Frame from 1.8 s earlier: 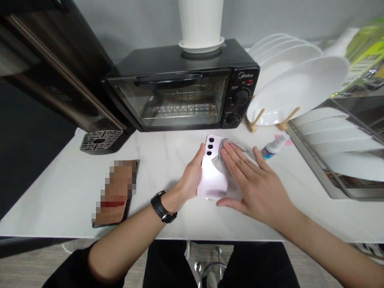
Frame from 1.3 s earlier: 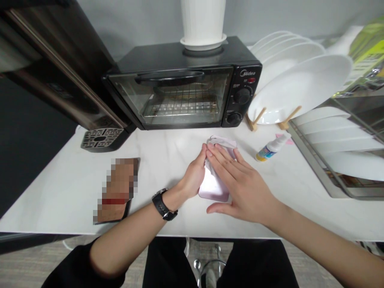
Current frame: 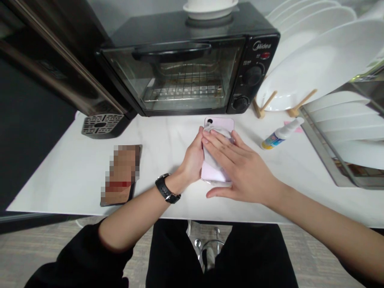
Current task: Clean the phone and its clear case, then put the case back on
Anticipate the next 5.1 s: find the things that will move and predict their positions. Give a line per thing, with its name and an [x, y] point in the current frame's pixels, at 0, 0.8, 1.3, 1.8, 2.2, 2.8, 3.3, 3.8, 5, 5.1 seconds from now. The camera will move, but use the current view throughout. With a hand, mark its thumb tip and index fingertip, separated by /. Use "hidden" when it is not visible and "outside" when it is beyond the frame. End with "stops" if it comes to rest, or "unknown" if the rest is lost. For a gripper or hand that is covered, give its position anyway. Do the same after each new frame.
pale pink smartphone: [217, 150] [220, 149] [220, 153] [212, 140] [219, 150] [214, 142] [214, 142] [223, 153] [219, 144] [212, 138]
white cleaning wipe: [216, 142] [236, 145] [223, 139] [226, 163] [237, 138] [216, 156] [233, 143] [233, 138] [216, 145] [210, 152]
left hand: [204, 124]/[229, 128] [207, 125]/[228, 125] [209, 127]/[227, 127] [195, 120]/[227, 122] [207, 127]/[226, 126] [198, 121]/[227, 123] [201, 121]/[222, 118] [215, 126]/[232, 127] [205, 124]/[229, 124] [194, 119]/[223, 119]
right hand: [204, 203]/[203, 142] [218, 183]/[224, 135] [205, 185]/[209, 133] [212, 217]/[214, 168] [218, 176]/[225, 128] [212, 197]/[199, 159] [226, 167]/[216, 140] [222, 168]/[216, 128] [225, 164]/[205, 149] [221, 173]/[198, 163]

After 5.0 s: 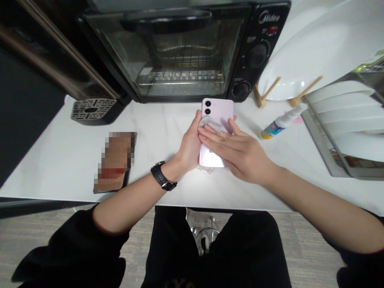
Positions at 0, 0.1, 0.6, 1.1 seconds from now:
pale pink smartphone: [216, 133] [209, 126] [213, 132] [217, 135]
white cleaning wipe: [212, 131] [206, 138] [226, 124] [215, 137]
left hand: [201, 110]/[227, 111] [190, 104]/[221, 106] [198, 110]/[220, 106] [200, 110]/[228, 113]
right hand: [221, 152]/[200, 133] [217, 161]/[193, 149] [218, 149]/[211, 117] [209, 175]/[201, 131]

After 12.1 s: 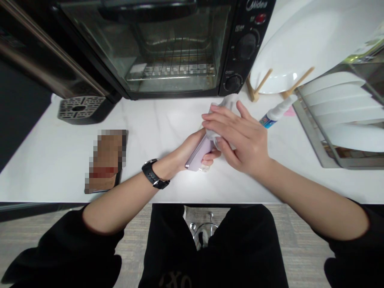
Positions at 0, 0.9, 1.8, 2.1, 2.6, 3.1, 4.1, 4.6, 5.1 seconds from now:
pale pink smartphone: [205, 144] [200, 121] [188, 117] [189, 114] [186, 115] [186, 114] [187, 116] stops
white cleaning wipe: [220, 119] [227, 113] [200, 125] [207, 118] [208, 110] [205, 122] [207, 119] [202, 126] [210, 121]
left hand: [216, 125]/[218, 144] [203, 104]/[206, 105] [188, 111]/[198, 100] [189, 110]/[202, 100] [184, 107]/[191, 96] [187, 109]/[198, 98] [185, 110]/[195, 99] stops
right hand: [219, 138]/[198, 125] [238, 127]/[218, 117] [205, 151]/[181, 144] [207, 144]/[184, 134] [203, 144]/[198, 110] [198, 156]/[187, 127] [195, 165]/[190, 117] [194, 171]/[186, 128] [197, 156]/[196, 112]

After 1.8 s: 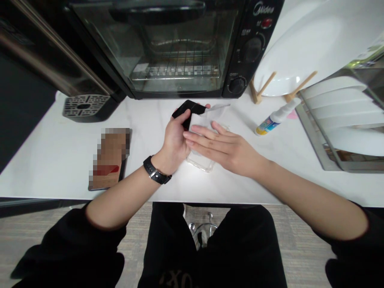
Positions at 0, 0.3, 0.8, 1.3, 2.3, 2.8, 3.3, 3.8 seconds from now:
white cleaning wipe: [205, 126] [212, 118] [213, 111] [210, 122] [213, 119] [207, 127] [215, 122] [209, 130]
left hand: [192, 111]/[202, 101] [193, 111]/[206, 101] [188, 108]/[195, 96] [191, 109]/[202, 98] [190, 110]/[199, 99] [190, 110]/[200, 101] [190, 111]/[198, 100] [191, 113]/[201, 102]
right hand: [209, 151]/[187, 144] [211, 144]/[189, 133] [207, 144]/[205, 111] [201, 156]/[194, 127] [198, 165]/[196, 117] [198, 170]/[192, 127] [201, 156]/[202, 112] [200, 163]/[197, 119]

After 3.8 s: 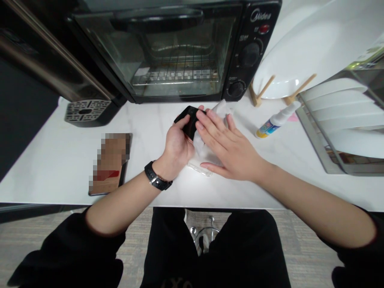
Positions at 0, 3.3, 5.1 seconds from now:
pale pink smartphone: [191, 122] [197, 124] [203, 123]
left hand: [191, 116]/[201, 105] [194, 118]/[206, 107] [202, 119]/[207, 106]
right hand: [200, 167]/[197, 123] [197, 167]/[188, 138] [214, 148]/[189, 140]

